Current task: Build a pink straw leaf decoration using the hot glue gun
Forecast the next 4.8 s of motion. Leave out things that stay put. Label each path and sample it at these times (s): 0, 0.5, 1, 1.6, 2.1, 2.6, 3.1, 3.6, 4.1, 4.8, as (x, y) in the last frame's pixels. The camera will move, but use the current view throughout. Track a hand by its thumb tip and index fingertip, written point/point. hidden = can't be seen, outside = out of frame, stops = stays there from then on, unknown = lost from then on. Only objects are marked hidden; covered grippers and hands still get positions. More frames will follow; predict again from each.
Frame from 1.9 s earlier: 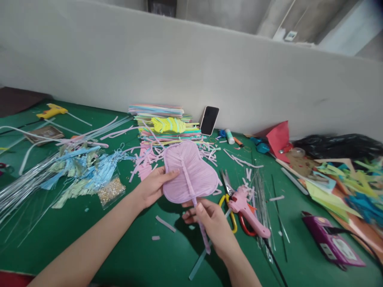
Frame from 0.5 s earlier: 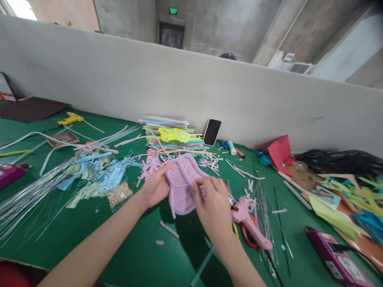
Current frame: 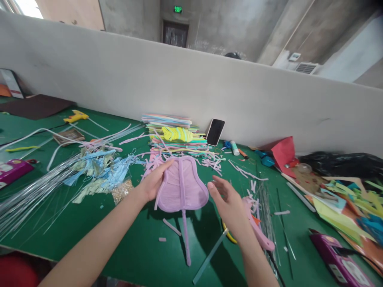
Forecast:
pink leaf-shaped fan with stem: (182, 187) (199, 177) (200, 175) (200, 176) (202, 176) (204, 179) (207, 183) (206, 183) (206, 183) (203, 186)
left hand: (175, 161)/(183, 166) (193, 186)/(192, 176) (195, 187)/(194, 187) (196, 187)/(190, 171) (197, 183)/(192, 175) (198, 184)/(191, 179) (197, 186)/(193, 179) (197, 186)/(192, 179) (198, 185)/(192, 179) (195, 182)/(191, 178)
right hand: (208, 185)/(209, 178) (207, 180)/(207, 179) (206, 180)/(206, 179) (206, 182)/(210, 177) (209, 180)/(214, 172) (232, 176)/(225, 184) (226, 157)/(224, 158) (227, 155)/(225, 155) (239, 150)/(229, 161) (217, 162)/(215, 166)

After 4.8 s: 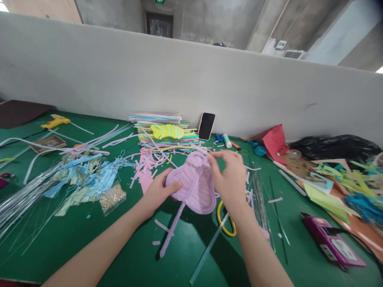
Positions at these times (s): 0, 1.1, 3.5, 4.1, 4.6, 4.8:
pink leaf-shaped fan with stem: (194, 184) (191, 176) (198, 179) (196, 170) (200, 167) (201, 166)
left hand: (185, 182)/(182, 177) (181, 177)/(179, 171) (183, 180)/(181, 183) (173, 166)/(178, 176) (179, 176)/(179, 177) (182, 177)/(182, 176)

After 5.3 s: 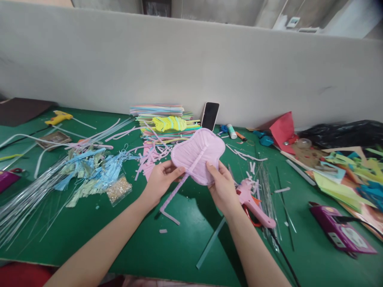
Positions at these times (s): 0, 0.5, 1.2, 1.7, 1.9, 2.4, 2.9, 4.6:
pink leaf-shaped fan with stem: (199, 158) (193, 164) (198, 186) (199, 196) (199, 196) (202, 187) (204, 184) (199, 164)
left hand: (188, 167)/(185, 166) (188, 168)/(184, 167) (193, 180)/(187, 180) (194, 185)/(187, 185) (194, 183)/(187, 184) (193, 184)/(187, 181) (195, 185)/(186, 182) (195, 177)/(191, 166)
right hand: (207, 161)/(205, 156) (193, 175)/(189, 174) (201, 184)/(192, 185) (203, 190)/(193, 194) (204, 190)/(191, 194) (205, 189)/(198, 187) (205, 183)/(202, 185) unknown

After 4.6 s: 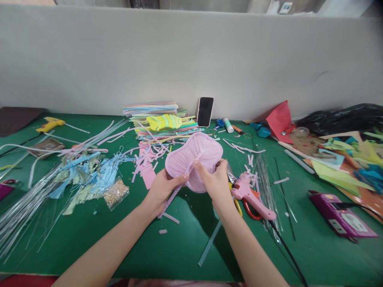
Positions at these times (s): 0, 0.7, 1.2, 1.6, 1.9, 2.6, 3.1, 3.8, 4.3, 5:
pink leaf-shaped fan with stem: (194, 161) (192, 178) (187, 183) (185, 179) (174, 162) (175, 164) (177, 164) (170, 161) (176, 164) (176, 163)
left hand: (191, 175)/(187, 163) (187, 183)/(186, 171) (189, 189)/(184, 173) (187, 184)/(183, 173) (178, 167)/(172, 158) (178, 166)/(176, 161) (178, 164)/(176, 161) (172, 162)/(169, 158) (174, 161)/(175, 160) (163, 154)/(168, 154)

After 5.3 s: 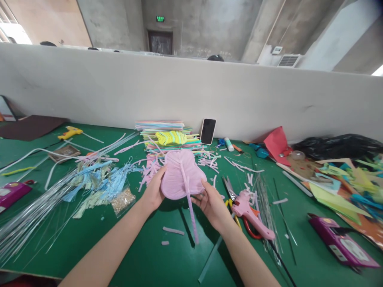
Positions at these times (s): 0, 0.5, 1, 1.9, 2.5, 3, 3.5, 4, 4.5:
pink leaf-shaped fan with stem: (184, 175) (188, 172) (187, 172) (193, 178) (198, 173) (199, 172) (197, 174) (196, 174) (198, 171)
left hand: (171, 165)/(174, 166) (173, 166)/(176, 167) (172, 166)/(174, 171) (178, 174)/(175, 178) (182, 179)/(180, 183) (183, 183)/(181, 182) (181, 182)/(179, 183) (179, 180)/(178, 182) (182, 177)/(179, 178)
right hand: (201, 181)/(198, 184) (200, 182)/(199, 181) (201, 182)/(200, 182) (206, 183)/(205, 180) (213, 179)/(211, 175) stops

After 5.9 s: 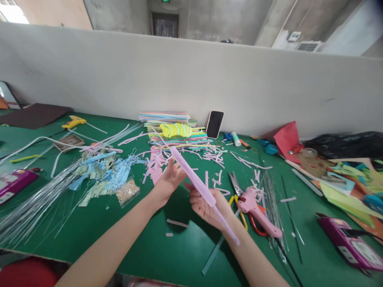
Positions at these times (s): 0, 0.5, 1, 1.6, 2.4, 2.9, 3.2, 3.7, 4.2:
pink leaf-shaped fan with stem: (193, 176) (186, 185) (189, 185) (188, 184) (191, 177) (203, 178) (200, 183) (193, 203) (192, 208)
left hand: (188, 168)/(184, 157) (182, 169)/(184, 160) (187, 169)/(187, 162) (188, 168)/(187, 164) (177, 157)/(183, 164) (175, 155)/(197, 167) (175, 155)/(189, 163) (189, 173)/(188, 175) (189, 182)/(190, 179)
right hand: (196, 190)/(193, 188) (211, 181)/(205, 180) (205, 172)/(204, 176) (206, 169)/(205, 174) (212, 165)/(209, 170) (220, 162)/(204, 162) (210, 175)/(208, 169) (213, 193)/(213, 182) (256, 217)/(258, 208)

